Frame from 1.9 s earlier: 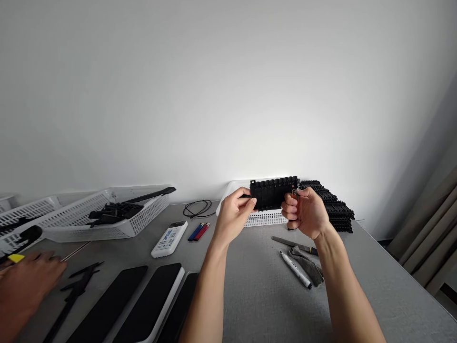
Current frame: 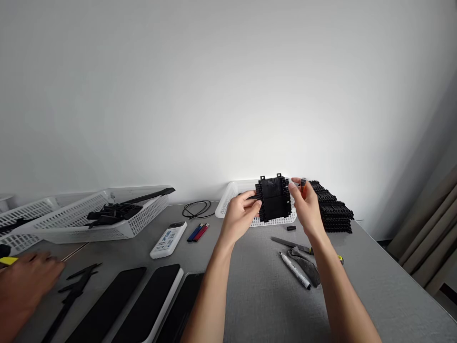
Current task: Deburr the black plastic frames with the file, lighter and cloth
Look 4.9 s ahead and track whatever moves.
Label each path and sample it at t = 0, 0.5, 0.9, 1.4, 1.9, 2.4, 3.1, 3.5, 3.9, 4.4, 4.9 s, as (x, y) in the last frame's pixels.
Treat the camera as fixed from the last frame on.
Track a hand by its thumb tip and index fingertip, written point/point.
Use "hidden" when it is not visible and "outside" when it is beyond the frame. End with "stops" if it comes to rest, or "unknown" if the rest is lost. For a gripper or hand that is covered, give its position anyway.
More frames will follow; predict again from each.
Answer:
black plastic frame: (274, 198) (276, 194) (279, 193) (278, 193) (264, 189) (274, 213) (275, 189) (270, 187) (279, 190) (279, 191) (275, 189)
orange lighter: (301, 185) (277, 203) (279, 202) (283, 201) (292, 197) (300, 193) (310, 187) (290, 198) (269, 210) (269, 212) (275, 214)
left hand: (264, 201)/(261, 191) (267, 204)/(270, 195) (270, 206)/(272, 198) (268, 206)/(270, 197) (254, 194)/(252, 189) (250, 187)/(253, 185) (264, 198)/(261, 187) (260, 195)/(256, 185) (264, 200)/(265, 186) (263, 199)/(262, 186) (259, 196)/(257, 184)
right hand: (292, 185)/(291, 187) (276, 199)/(278, 209) (279, 199)/(281, 208) (283, 196)/(283, 206) (293, 184)/(297, 199) (284, 193)/(289, 200) (296, 182)/(296, 192) unknown

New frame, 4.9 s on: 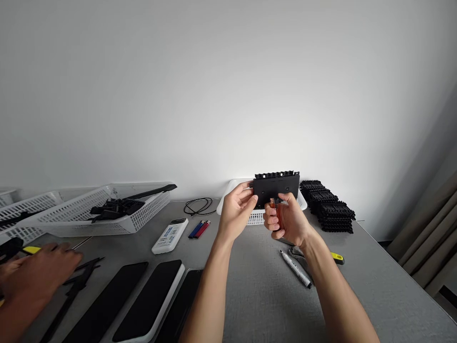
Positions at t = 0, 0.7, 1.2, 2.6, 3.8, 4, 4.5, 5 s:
black plastic frame: (276, 188) (272, 186) (265, 183) (268, 190) (272, 194) (272, 194) (267, 195) (271, 195)
orange lighter: (276, 212) (289, 207) (288, 206) (272, 262) stops
flat file with black and yellow handle: (307, 249) (307, 249) (307, 249) (307, 249) (300, 175) (300, 173) (306, 171) (279, 198)
left hand: (260, 194)/(258, 182) (258, 193)/(254, 181) (251, 191)/(247, 180) (255, 198)/(248, 190) (240, 193)/(237, 190) (252, 190)/(250, 180) (260, 194)/(253, 184) (263, 195)/(257, 186)
right hand: (275, 196)/(277, 212) (288, 197)/(290, 207) (288, 191)/(283, 205) (320, 254)/(310, 244) (289, 191)/(300, 199) (289, 190)/(298, 198) (305, 181)/(306, 187) (285, 200)/(303, 206)

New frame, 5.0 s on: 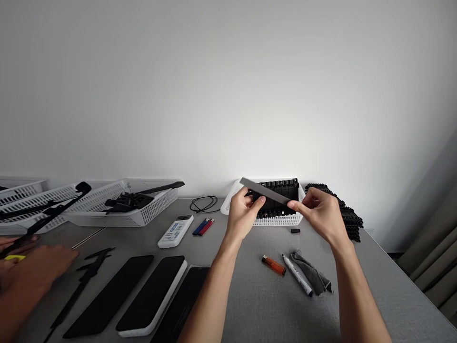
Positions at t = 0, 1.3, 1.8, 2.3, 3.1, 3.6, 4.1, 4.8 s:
flat file with black and yellow handle: (283, 200) (295, 196) (304, 192) (307, 190) (307, 190) (299, 195) (306, 192) (298, 189)
left hand: (267, 197)/(262, 187) (264, 197)/(257, 186) (263, 196)/(255, 184) (263, 197)/(253, 185) (263, 196)/(254, 185) (263, 196)/(256, 187) (262, 196)/(253, 187) (275, 205)/(267, 190)
right hand: (289, 203)/(308, 210) (299, 201)/(319, 213) (306, 197)/(324, 209) (308, 194)/(325, 208) (308, 193)/(324, 207) (299, 197)/(318, 210) (310, 194)/(326, 209) (288, 198)/(296, 206)

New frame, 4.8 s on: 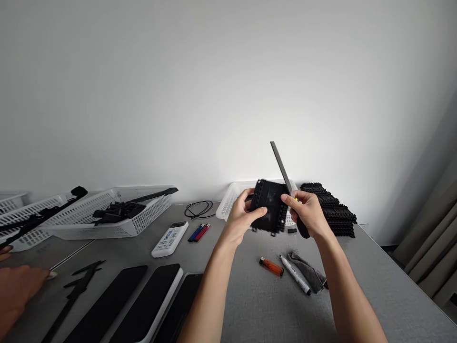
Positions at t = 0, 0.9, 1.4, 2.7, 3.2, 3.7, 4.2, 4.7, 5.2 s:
black plastic frame: (269, 206) (265, 202) (265, 202) (260, 201) (259, 202) (259, 200) (265, 199) (271, 206) (266, 200)
flat file with black and yellow handle: (290, 190) (282, 188) (269, 202) (279, 197) (284, 195) (296, 187) (291, 189) (298, 184) (272, 203)
left hand: (268, 207)/(260, 192) (263, 200)/(261, 193) (264, 202)/(260, 190) (258, 200)/(254, 194) (257, 201)/(252, 193) (256, 200)/(245, 193) (260, 194)/(251, 191) (267, 204)/(263, 196) (262, 201)/(257, 192)
right hand: (281, 198)/(289, 207) (285, 193)/(283, 204) (272, 205)/(284, 217) (284, 199)/(293, 210) (287, 197)/(296, 209) (295, 192)/(301, 202) (285, 196)/(293, 207) (292, 193)/(294, 199) (277, 205)/(292, 215)

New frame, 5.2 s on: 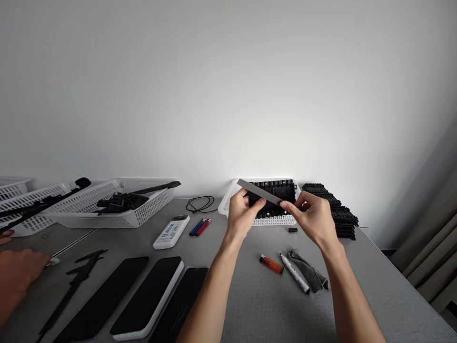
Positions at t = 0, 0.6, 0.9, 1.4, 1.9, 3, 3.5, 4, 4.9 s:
black plastic frame: (271, 198) (269, 197) (268, 196) (268, 197) (269, 197) (276, 200) (279, 210) (270, 204) (265, 204)
flat file with black and yellow handle: (278, 201) (281, 201) (298, 195) (302, 192) (300, 192) (304, 193) (304, 189) (281, 202) (287, 196)
left hand: (268, 199)/(263, 189) (267, 197)/(259, 186) (266, 196)/(258, 187) (267, 197)/(259, 187) (267, 198)/(258, 188) (275, 204)/(269, 208) (281, 208)/(279, 199) (272, 203)/(265, 189) (267, 201)/(260, 189)
right hand: (284, 203)/(298, 214) (288, 202)/(304, 214) (300, 198)/(316, 211) (305, 196)/(323, 210) (306, 194)/(323, 208) (298, 194)/(298, 201) (295, 194)/(295, 197) (284, 202)/(291, 221) (290, 198)/(293, 217)

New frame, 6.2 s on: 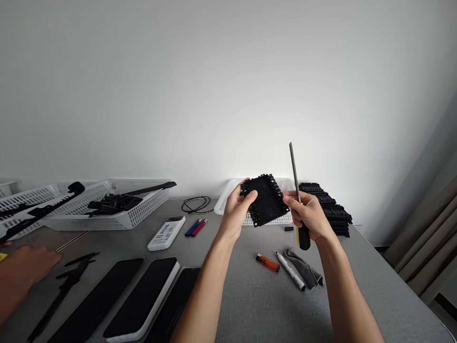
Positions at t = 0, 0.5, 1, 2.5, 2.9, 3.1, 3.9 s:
black plastic frame: (265, 199) (263, 203) (273, 193) (263, 183) (261, 183) (263, 184) (255, 188)
flat file with black and yellow handle: (298, 196) (290, 204) (305, 192) (283, 207) (285, 205) (283, 206) (300, 202)
left hand: (258, 190)/(253, 180) (260, 197)/(254, 195) (252, 187)/(256, 188) (254, 192)/(253, 176) (254, 193)/(253, 178) (256, 194)/(255, 178) (247, 189)/(245, 182)
right hand: (283, 198)/(282, 198) (278, 198)/(274, 203) (291, 189)/(291, 183) (273, 202)/(293, 217) (274, 202)/(295, 217) (274, 202)/(295, 217) (290, 199)/(311, 213)

